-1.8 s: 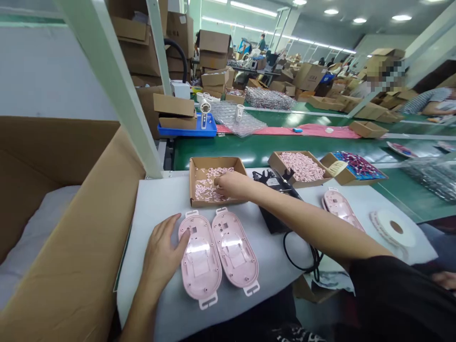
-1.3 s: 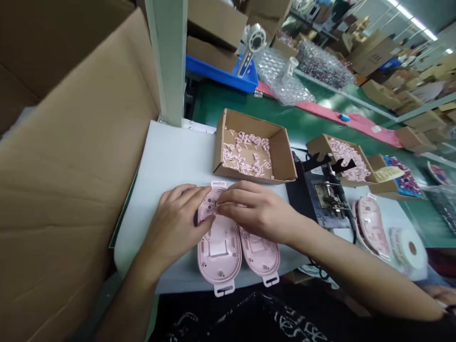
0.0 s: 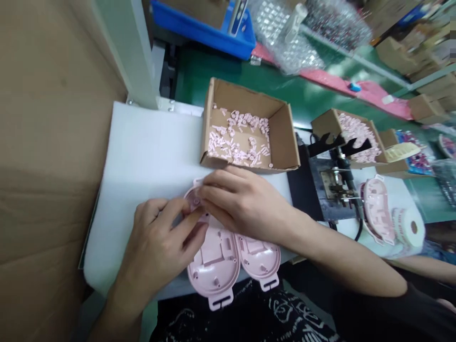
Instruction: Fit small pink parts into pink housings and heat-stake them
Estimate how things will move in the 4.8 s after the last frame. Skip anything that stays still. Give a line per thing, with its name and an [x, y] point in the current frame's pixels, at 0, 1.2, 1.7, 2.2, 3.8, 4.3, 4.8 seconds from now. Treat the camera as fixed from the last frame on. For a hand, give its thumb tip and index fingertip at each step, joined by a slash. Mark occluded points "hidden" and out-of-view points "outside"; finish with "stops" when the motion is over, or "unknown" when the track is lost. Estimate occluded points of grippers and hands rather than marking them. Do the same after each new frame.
pink oval housing: [212, 247] [202, 236] stops
pink oval housing: [257, 247] [261, 233] [265, 233] [263, 234] [258, 231] stops
black soldering iron: [348, 179] [348, 179] [348, 179] [348, 179] hidden [344, 207] [320, 203]
left hand: [199, 222]/[204, 212] [242, 222]/[243, 208] [247, 218]/[248, 200] [243, 217]/[245, 201] [239, 216]/[245, 198] [244, 215]/[248, 198] [248, 216]/[248, 199]
right hand: [211, 194]/[204, 190] [250, 197]/[245, 199] [259, 190]/[247, 183] [258, 187]/[245, 180] unknown

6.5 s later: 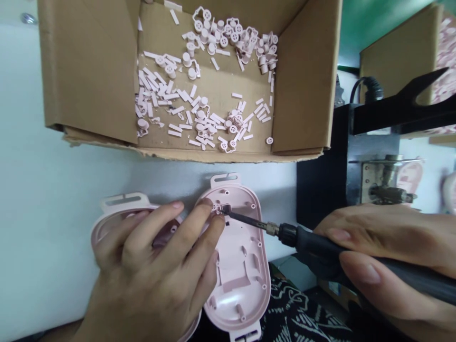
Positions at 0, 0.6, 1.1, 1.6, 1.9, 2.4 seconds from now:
pink oval housing: [142, 271] [142, 271] [142, 271] [145, 294] stops
pink oval housing: [237, 256] [236, 259] [229, 263] stops
black soldering iron: [342, 255] [313, 292] outside outside outside [204, 341]
small pink button part: [217, 209] [217, 208] [212, 221] stops
left hand: [215, 253]/[219, 220] [215, 250]/[220, 220] [99, 305]/[103, 295] [118, 288]/[117, 266] [122, 283]/[122, 263] [117, 286]/[121, 262]

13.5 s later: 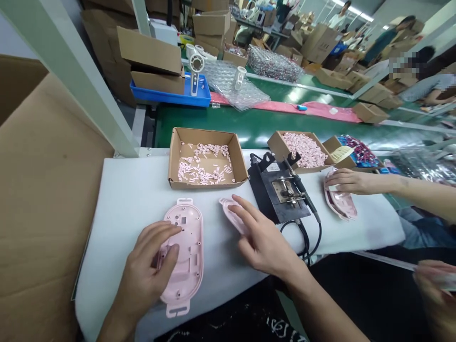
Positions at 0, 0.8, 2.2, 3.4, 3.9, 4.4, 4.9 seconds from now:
pink oval housing: [182, 255] [179, 258] [176, 239] [176, 239] [176, 239] [176, 239] [178, 251]
pink oval housing: [237, 219] [228, 235] [228, 243] [228, 245] [229, 247] [228, 249] [222, 255]
left hand: [174, 247]/[181, 235] [176, 245]/[183, 235] [232, 274]/[226, 271] [214, 236]/[216, 223] [213, 235]/[216, 222] [212, 235]/[217, 221] [169, 235]/[174, 225]
right hand: [247, 236]/[229, 208] [226, 189]/[220, 185] [226, 221]/[219, 222] [221, 212]/[208, 207] [219, 214]/[205, 208] [223, 196]/[213, 191] [225, 170]/[216, 171]

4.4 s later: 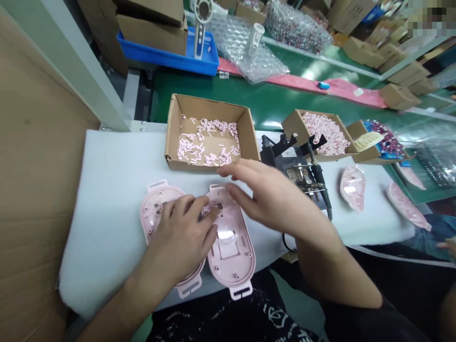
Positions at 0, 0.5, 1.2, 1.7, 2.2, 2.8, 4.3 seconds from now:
pink oval housing: [168, 233] [172, 243] [164, 246] [161, 250] [161, 250] [161, 250] hidden
pink oval housing: [229, 239] [223, 246] [223, 246] [223, 246] [223, 246] [223, 246] hidden
small pink button part: hidden hidden [160, 210] [146, 236] [147, 233] [157, 217] hidden
left hand: [213, 224]/[218, 209] [161, 225]/[168, 213] [158, 234]/[148, 210] [154, 241]/[143, 241] [146, 234]/[139, 230] [150, 221]/[149, 219] unknown
right hand: [229, 182]/[216, 175] [230, 151]/[220, 152] [165, 210]/[164, 208] [147, 242]/[144, 234] [173, 200]/[162, 182] [160, 206]/[160, 213] unknown

